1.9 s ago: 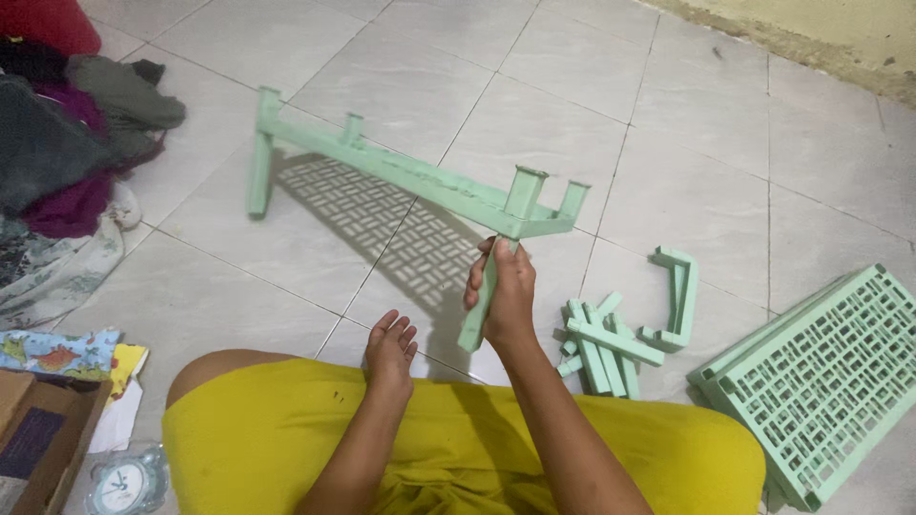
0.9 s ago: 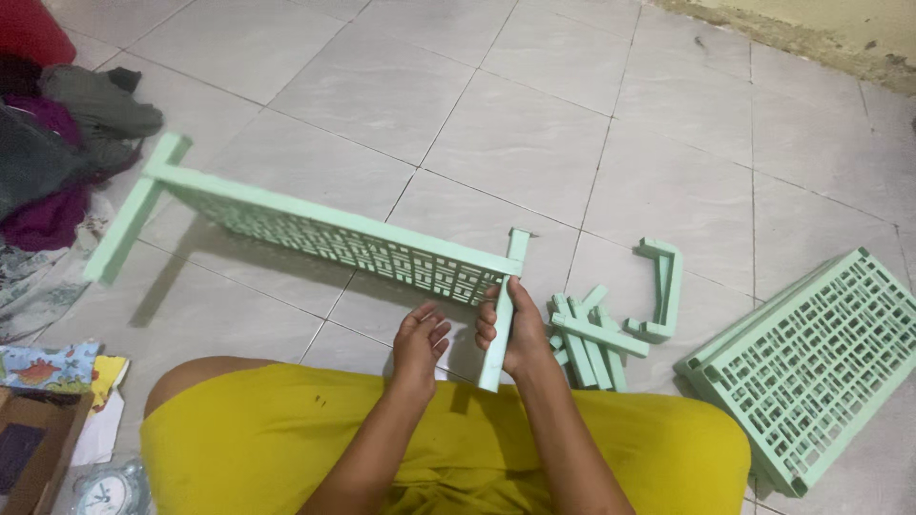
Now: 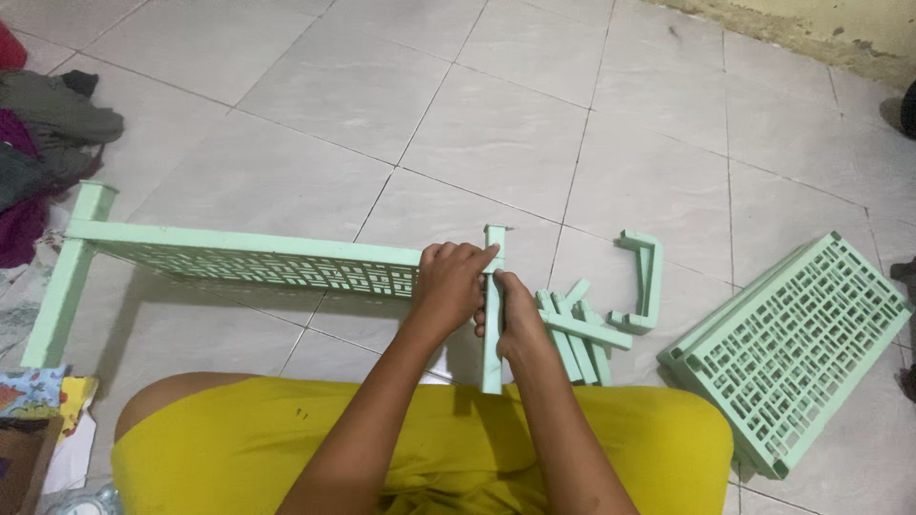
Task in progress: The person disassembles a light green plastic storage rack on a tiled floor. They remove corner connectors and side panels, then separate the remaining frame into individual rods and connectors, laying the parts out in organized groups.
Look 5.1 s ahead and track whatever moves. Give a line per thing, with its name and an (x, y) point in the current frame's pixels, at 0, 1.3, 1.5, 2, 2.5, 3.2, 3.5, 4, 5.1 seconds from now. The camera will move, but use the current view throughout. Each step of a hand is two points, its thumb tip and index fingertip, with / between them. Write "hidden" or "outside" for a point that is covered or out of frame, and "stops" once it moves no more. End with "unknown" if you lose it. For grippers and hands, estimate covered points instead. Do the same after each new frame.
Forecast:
green lattice shelf panel: (279, 262) (284, 254) (291, 253) (289, 253) (286, 255) (299, 273) (300, 265) (396, 240) (449, 211)
long green plastic rod: (492, 332) (499, 341) (515, 351) (580, 311) (583, 331) stops
long green plastic rod: (57, 302) (66, 295) (77, 293) (92, 277) (70, 290) (18, 341) (72, 274) (239, 334) (396, 348)
short green plastic foot: (94, 202) (105, 197) (116, 196) (120, 194) (104, 193) (77, 200) (76, 211) (210, 234) (330, 275)
short green plastic foot: (495, 239) (495, 226) (499, 226) (497, 227) (493, 231) (489, 242) (493, 229) (533, 164) (513, 118)
left hand: (479, 278)/(495, 251) (484, 265)/(498, 237) (487, 263)/(502, 237) (481, 263)/(498, 236) (439, 263)/(454, 227) (150, 264)/(109, 204) (112, 274)/(62, 248) (240, 287)/(223, 269) (351, 284)/(357, 295)
right hand: (500, 271)/(480, 282) (499, 276)/(483, 305) (503, 290)/(503, 310) (549, 292)/(550, 276) (512, 298)/(513, 294) (423, 297)/(422, 291) (419, 290)/(419, 277) (384, 298)/(384, 281) (363, 300)/(357, 316)

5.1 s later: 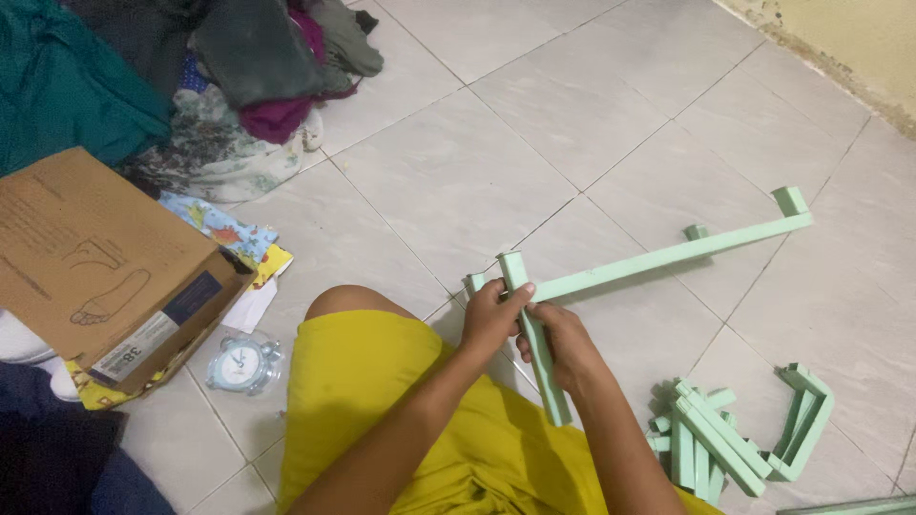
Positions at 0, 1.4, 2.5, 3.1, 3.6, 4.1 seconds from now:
green lattice shelf panel: (658, 262) (651, 247) (642, 236) stops
long green plastic rod: (544, 363) (552, 364) (603, 385) stops
short green plastic foot: (512, 269) (509, 270) (528, 301) (524, 301) (525, 298) hidden
short green plastic foot: (475, 285) (471, 292) hidden hidden (498, 323) hidden
short green plastic foot: (789, 202) (763, 178) (726, 133) (736, 138) (751, 149) (740, 138)
short green plastic foot: (696, 233) (675, 217) (659, 189) (663, 190) (677, 200) (671, 193)
left hand: (530, 287)/(525, 298) (521, 287)/(522, 311) (543, 317)/(545, 336) (536, 317)/(539, 335) (530, 319)/(477, 268) (543, 349)/(546, 311)
right hand: (533, 305)/(519, 316) (528, 299)/(515, 319) (552, 318)/(553, 356) (630, 313)/(590, 335) (555, 330)/(546, 344) (554, 332)/(552, 354)

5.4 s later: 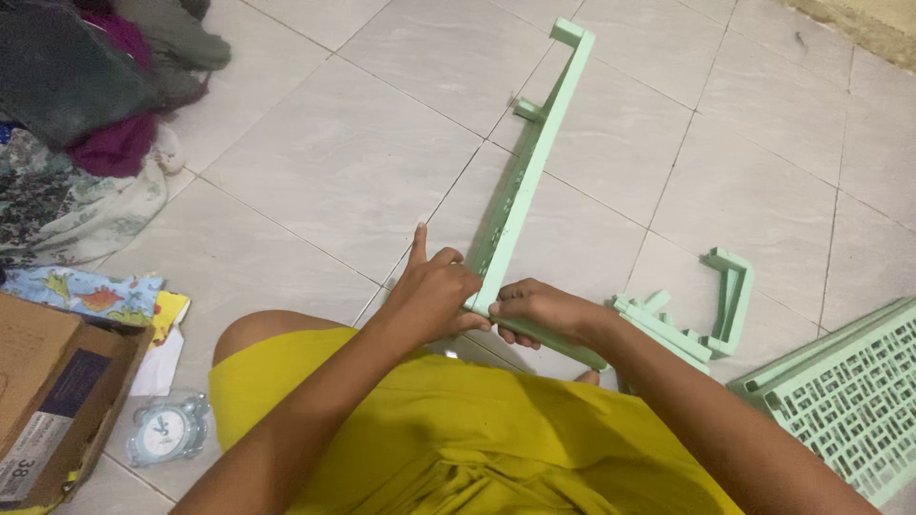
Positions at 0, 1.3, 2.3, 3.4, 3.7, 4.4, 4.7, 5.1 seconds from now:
green lattice shelf panel: (527, 175) (526, 170) (506, 168) (428, 227) (421, 219) (405, 238) (406, 235) (409, 228)
long green plastic rod: (551, 339) (613, 321) (851, 333) stops
short green plastic foot: (567, 31) (570, 24) (451, 14) (273, 143) (268, 142) (243, 196) (247, 200) (259, 184)
short green plastic foot: (528, 110) (534, 99) (457, 100) (330, 218) (327, 215) (324, 224) (327, 223) (334, 218)
left hand: (482, 331)/(469, 295) (486, 322)/(467, 291) (574, 308)/(540, 260) (637, 348)/(610, 284) (586, 298)/(602, 265) (580, 302)/(594, 299) (583, 298)/(593, 296) (582, 292)/(593, 291)
right hand: (490, 307)/(497, 327) (556, 312)/(551, 296) (591, 317)/(581, 332) (614, 308)/(588, 314) (615, 302)/(585, 300) (614, 318)/(590, 326) (617, 313)/(592, 326) (641, 313)/(593, 321)

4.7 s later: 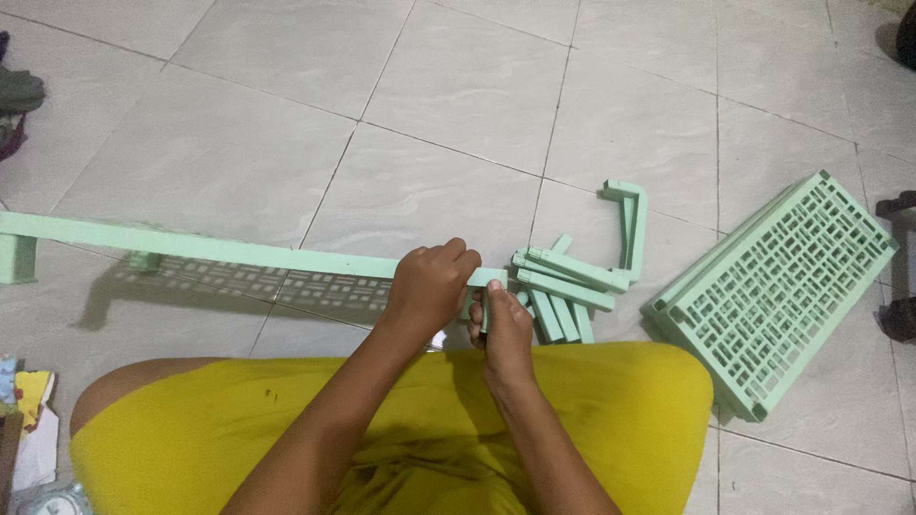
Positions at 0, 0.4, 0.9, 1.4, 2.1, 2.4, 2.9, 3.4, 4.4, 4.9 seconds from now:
green lattice shelf panel: (250, 253) (251, 245) (259, 239) (270, 232) (307, 190) (380, 183) (414, 174) (374, 167) (356, 165) (345, 160)
short green plastic foot: (487, 312) (492, 309) (522, 306) (539, 314) hidden hidden hidden hidden hidden hidden
short green plastic foot: hidden (468, 308) (471, 301) (472, 320) (508, 295) (532, 288) (508, 299) (438, 304) (424, 289) (473, 299)
short green plastic foot: (17, 259) (28, 237) (39, 221) (60, 187) (111, 138) (222, 99) hidden hidden hidden hidden
short green plastic foot: (143, 260) (150, 254) (156, 251) (160, 247) (236, 185) hidden hidden hidden hidden hidden
left hand: (458, 275)/(465, 271) (458, 269)/(465, 266) (453, 259)/(462, 257) (451, 258)/(460, 262) (460, 235)/(479, 243) (431, 249)/(447, 252) (346, 267)/(330, 217) (423, 299)/(428, 271) (413, 249)/(435, 230) (350, 257)/(377, 244)
right hand: (495, 281)/(476, 300) (517, 276)/(476, 294) (534, 293)/(523, 280) (557, 282)/(558, 259) (528, 277)/(514, 279) (555, 264)/(524, 256) (509, 276)/(492, 268) (447, 276)/(434, 258) (436, 272)/(425, 256) (471, 296)/(480, 276)

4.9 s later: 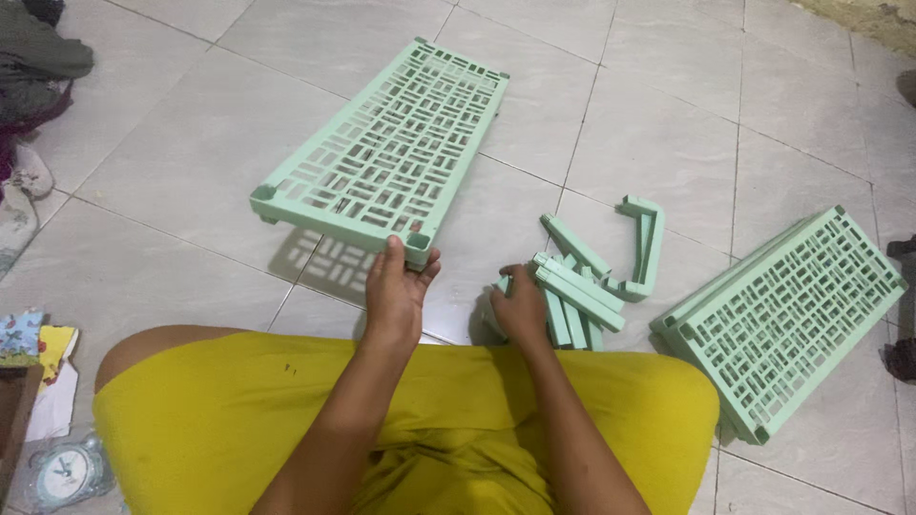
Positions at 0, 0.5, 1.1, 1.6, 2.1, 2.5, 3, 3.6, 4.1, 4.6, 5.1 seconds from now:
green lattice shelf panel: (394, 146) (375, 151) (374, 193) (330, 223) (291, 277) (281, 280) (284, 260) (246, 256) (241, 261) (241, 248) (239, 237)
short green plastic foot: (502, 289) (502, 301) (501, 319) (501, 319) (501, 319) (501, 319) (501, 319) hidden hidden hidden hidden
short green plastic foot: hidden (512, 97) (544, 144) (533, 182) (526, 233) (527, 238) (525, 263) (483, 282) (478, 296) (477, 303) (533, 289)
short green plastic foot: hidden hidden hidden (481, 203) (487, 289) (486, 278) (486, 264) hidden hidden hidden hidden
left hand: (390, 238)/(414, 229) (287, 248)/(319, 239) (183, 269)/(220, 266) (135, 274)/(205, 254) (365, 274)/(347, 242) (389, 245)/(403, 193) (388, 242)/(404, 231) (435, 262)/(447, 241) (460, 266)/(471, 250) (455, 258)/(466, 247) (447, 239)/(462, 239)
right hand: (494, 289)/(504, 271) (481, 272)/(491, 251) (456, 202)/(461, 154) (417, 194)/(417, 180) (383, 242)/(388, 238) (421, 253)/(406, 231) (548, 227)/(528, 247) (486, 257)/(472, 265) (480, 274)/(470, 282) (486, 274)/(468, 290) (522, 292)/(532, 272)

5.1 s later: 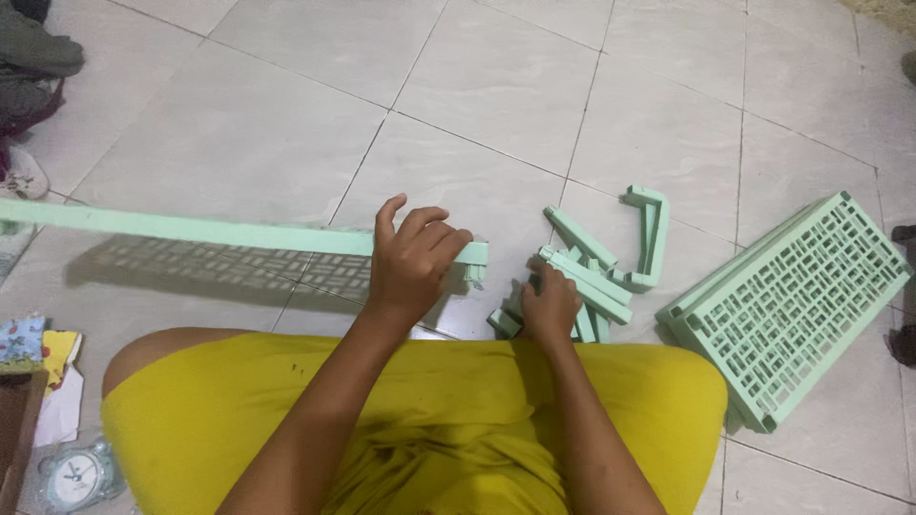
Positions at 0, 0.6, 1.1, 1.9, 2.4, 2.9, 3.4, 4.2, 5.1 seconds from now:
green lattice shelf panel: (240, 236) (417, 175) (439, 157) (421, 173) (432, 174) (427, 172) (413, 160) (403, 163) (451, 156)
short green plastic foot: hidden (556, 262) (509, 269) (476, 278) (476, 282) (473, 292) (480, 273) stops
left hand: (450, 236)/(465, 236) (450, 240)/(433, 222) (435, 256)/(427, 240) (452, 253)/(487, 242) (432, 250)/(467, 233) (431, 256)/(459, 246) (374, 253)/(391, 253) (352, 266)/(367, 265) (432, 282)/(441, 281)
right hand: (525, 287)/(534, 268) (575, 248)/(548, 231) (509, 257)/(493, 238) (472, 276)/(460, 252) (456, 277)/(455, 260) (447, 287)/(449, 269) (485, 282)/(502, 261) (511, 273)/(512, 263) (460, 261)/(459, 249)

